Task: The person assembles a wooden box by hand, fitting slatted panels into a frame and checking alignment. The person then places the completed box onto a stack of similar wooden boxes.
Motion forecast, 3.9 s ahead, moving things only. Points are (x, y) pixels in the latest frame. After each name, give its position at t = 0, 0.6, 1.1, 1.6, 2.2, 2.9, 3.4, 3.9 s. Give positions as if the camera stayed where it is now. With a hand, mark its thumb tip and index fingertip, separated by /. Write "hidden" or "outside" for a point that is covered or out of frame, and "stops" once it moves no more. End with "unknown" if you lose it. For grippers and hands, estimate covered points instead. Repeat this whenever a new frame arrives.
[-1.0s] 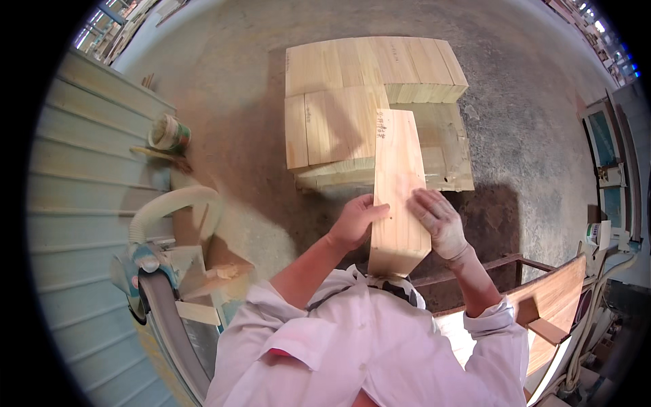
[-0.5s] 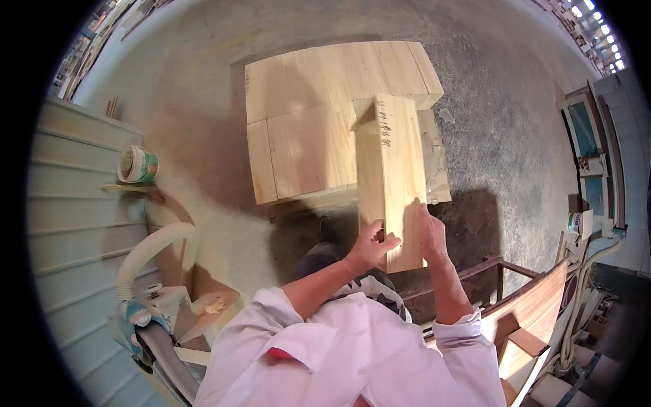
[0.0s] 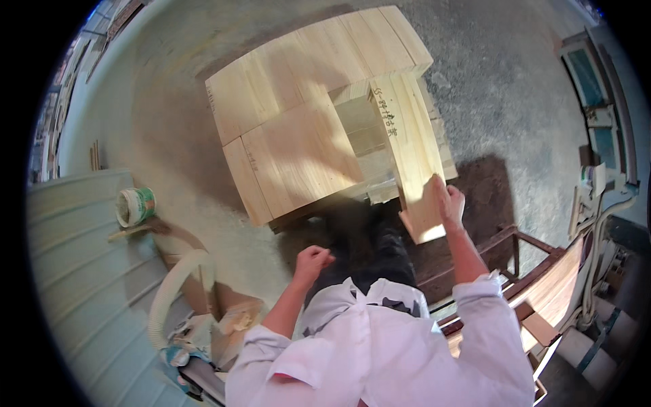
narrow wooden box with handwriting: (411, 153) (379, 137) (366, 134) (359, 132) stops
left hand: (326, 251)/(327, 254) (334, 300)/(333, 299) (340, 295)/(340, 296) (342, 292)/(341, 291) (340, 283)/(339, 283) (340, 281)/(339, 281) (338, 278)/(338, 277) (334, 273)/(333, 272)
right hand: (437, 180)/(443, 201) (400, 154)/(407, 168) (384, 150)/(390, 164) (377, 143)/(382, 157) (378, 145)/(382, 157) (375, 143)/(380, 157) (372, 143)/(381, 152) (388, 185)/(395, 191)

